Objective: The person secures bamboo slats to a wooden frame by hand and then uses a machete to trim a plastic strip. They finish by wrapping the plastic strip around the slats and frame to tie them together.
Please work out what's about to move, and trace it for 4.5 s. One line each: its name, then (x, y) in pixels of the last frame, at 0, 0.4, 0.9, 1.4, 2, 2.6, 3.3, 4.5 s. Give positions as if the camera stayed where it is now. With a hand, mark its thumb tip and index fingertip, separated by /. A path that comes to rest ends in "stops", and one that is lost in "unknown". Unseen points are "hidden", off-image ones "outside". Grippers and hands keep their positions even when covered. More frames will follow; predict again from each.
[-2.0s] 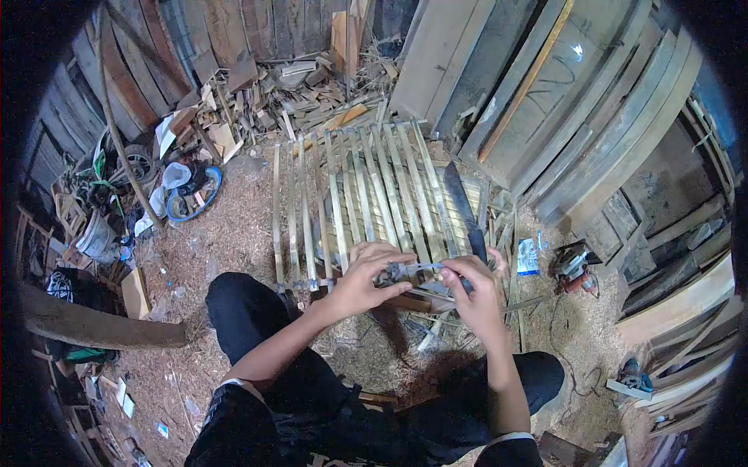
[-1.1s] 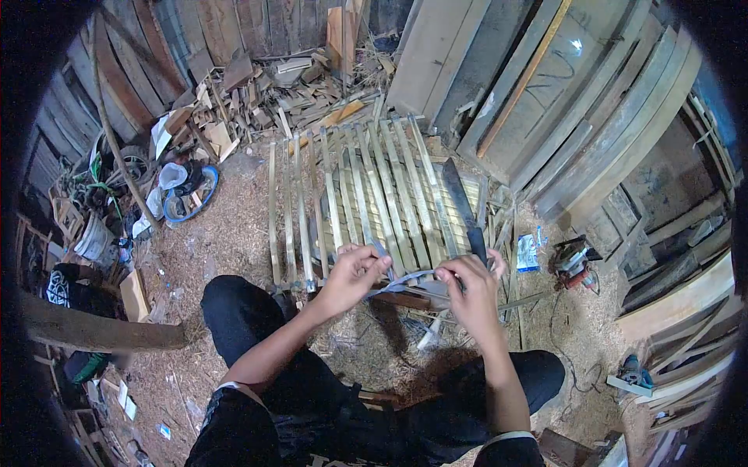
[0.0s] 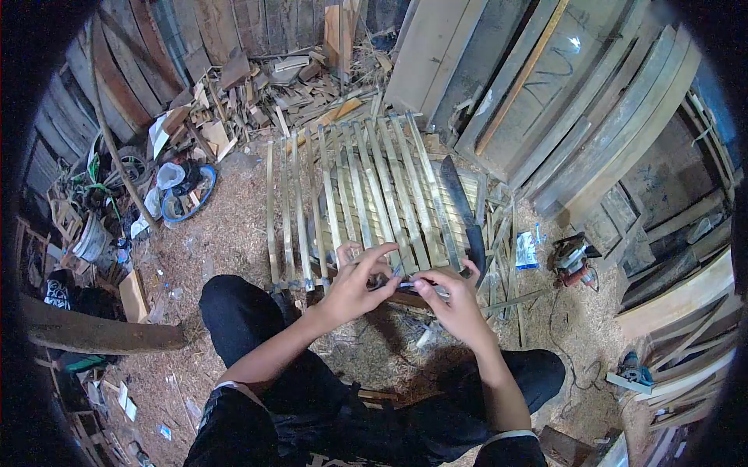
bluish-gray plastic strip: (406, 284) (395, 269) (402, 281) (393, 271) (399, 278) (395, 263) (372, 257) (380, 267)
left hand: (395, 282)/(396, 244) (364, 252)/(365, 227) (385, 272)/(379, 242) (354, 253)/(364, 251) (387, 284)/(395, 256) (347, 263)/(351, 255) (334, 241)/(339, 233) (324, 252)/(335, 239)
right hand: (416, 285)/(416, 281) (439, 277)/(443, 277) (429, 278)/(430, 277) (437, 285)/(439, 288) (429, 260)/(427, 258) (463, 261)/(464, 260) (415, 280)/(413, 277) (459, 268)/(460, 255)

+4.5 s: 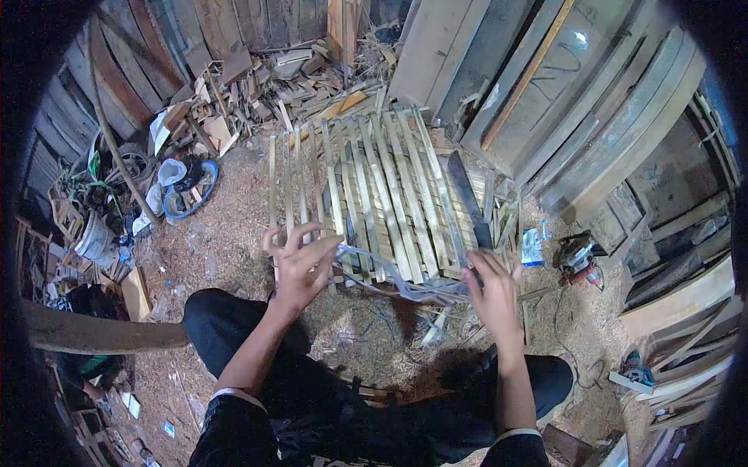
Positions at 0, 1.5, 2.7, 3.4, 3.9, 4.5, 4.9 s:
bluish-gray plastic strip: (387, 267) (351, 242) (345, 241) (375, 241) (347, 235) (398, 271) (408, 289)
left hand: (329, 252)/(340, 239) (270, 222)/(268, 202) (407, 307)/(419, 275) (289, 219)/(291, 212) (392, 290)/(396, 280) (350, 260)/(358, 248) (397, 291)/(404, 278)
right hand: (467, 269)/(469, 255) (464, 297)/(465, 293) (417, 289)/(421, 284) (476, 285)/(474, 280) (444, 321)/(447, 269) (506, 282)/(511, 269) (424, 310)/(425, 311)

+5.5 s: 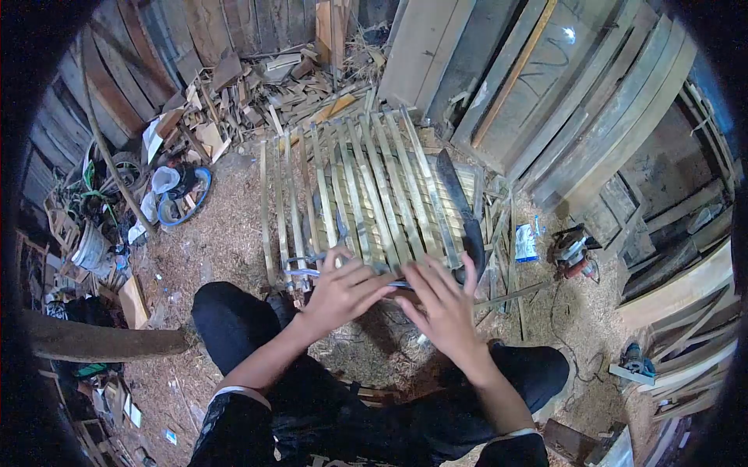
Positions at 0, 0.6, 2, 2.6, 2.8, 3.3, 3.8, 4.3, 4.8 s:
bluish-gray plastic strip: (395, 284) (392, 284) (384, 278) (379, 280) (393, 275) (409, 260) (385, 274) (389, 285) (388, 272)
left hand: (390, 291)/(391, 278) (381, 291)/(383, 276) (364, 271)/(366, 256) (385, 308)/(385, 249) (381, 307)/(385, 248) (369, 299)/(378, 244) (373, 281)/(373, 259) (379, 289)/(392, 276) (390, 282)/(393, 270)
right hand: (407, 295)/(410, 268) (412, 289)/(409, 271) (436, 274)/(437, 272) (423, 280)/(424, 272) (444, 266)/(445, 259) (458, 261)/(456, 254) (428, 279)/(427, 272) (396, 296)/(402, 288) (411, 285)/(413, 282)

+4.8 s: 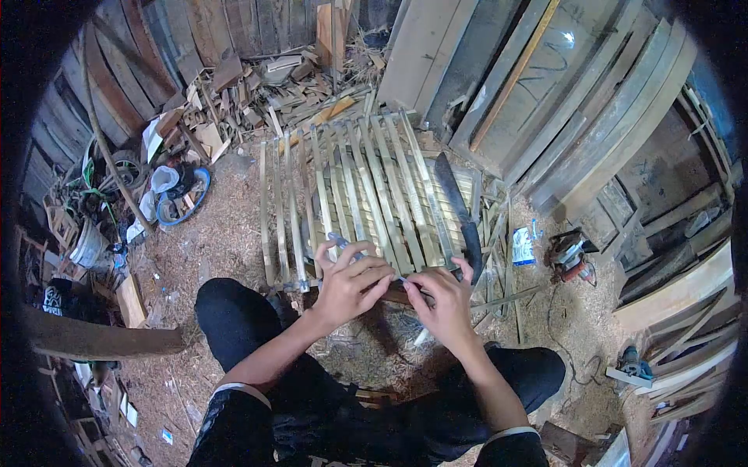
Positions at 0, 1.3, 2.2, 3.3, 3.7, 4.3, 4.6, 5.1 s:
machete with black handle: (459, 208) (460, 205) (450, 217) (399, 257) (401, 265) (398, 270) (388, 264) (373, 263)
bluish-gray plastic strip: (386, 273) (357, 224) (378, 227) (315, 201) (323, 210) (340, 221) (349, 224) (375, 281)
left hand: (388, 284)/(391, 272) (375, 248)/(366, 248) (348, 239)/(348, 235) (291, 221)/(287, 218) (312, 233)/(307, 228) (325, 245)/(321, 228) (328, 245)/(317, 215) (338, 257)/(311, 194)
right hand: (408, 287)/(411, 284) (456, 256)/(470, 230) (457, 280)/(471, 255) (449, 296)/(446, 276) (444, 302)/(442, 282) (441, 301)/(438, 283) (442, 301)/(440, 282) (429, 301)/(428, 281)

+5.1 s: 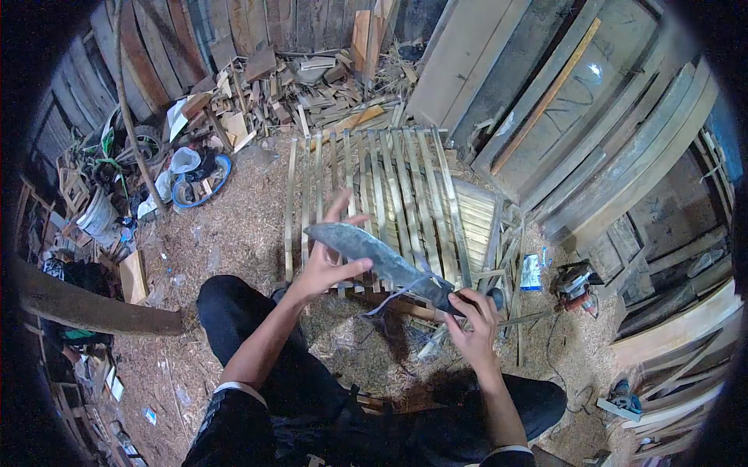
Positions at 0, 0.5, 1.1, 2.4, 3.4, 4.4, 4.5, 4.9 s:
machete with black handle: (401, 272) (388, 276) (378, 276) (396, 256) (406, 266) (413, 272) (409, 269) (415, 278)
bluish-gray plastic strip: (403, 290) (416, 299) (412, 300) (404, 283) (401, 277) (399, 272) (411, 279) (392, 280)
left hand: (372, 262)/(350, 197) (405, 313)/(412, 271) (414, 318)/(425, 288) (389, 276)/(387, 282) (384, 278)/(388, 276) (391, 293)/(390, 290) (397, 297)/(397, 293) (369, 283)/(371, 281)
right hand: (447, 315)/(450, 295) (434, 317)/(437, 294) (424, 317)/(422, 295) (429, 301)/(427, 280) (426, 297)/(450, 282) (435, 304)/(456, 283) (432, 302)/(454, 280) (436, 308)/(459, 285)

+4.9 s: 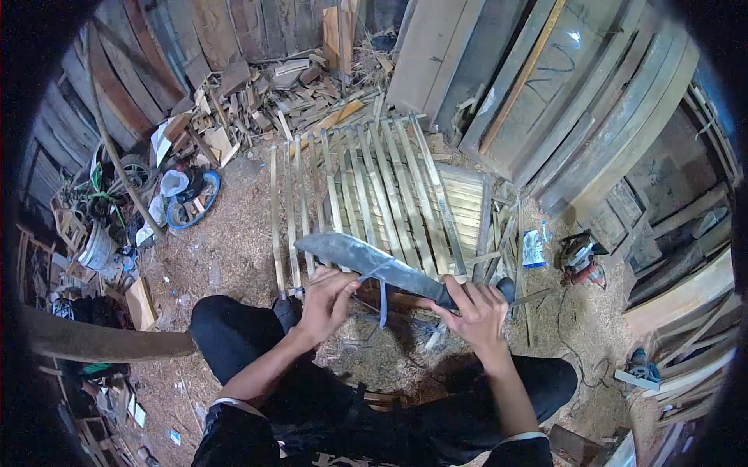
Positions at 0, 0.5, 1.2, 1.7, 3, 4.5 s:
machete with black handle: (400, 273) (392, 267) (448, 243) (469, 222) (470, 233) (470, 233)
bluish-gray plastic strip: (378, 278) (393, 277) (352, 276) (399, 294) (414, 297) (386, 296)
left hand: (355, 284)/(357, 281) (381, 298)/(380, 296) (333, 283)/(341, 283) (401, 308)/(405, 283) (397, 307)/(399, 278) (383, 294)/(389, 295)
right hand: (428, 301)/(448, 276) (417, 297)/(437, 272) (467, 285)/(491, 266) (473, 259)/(488, 243) (432, 290)/(435, 284) (412, 286)/(449, 239)

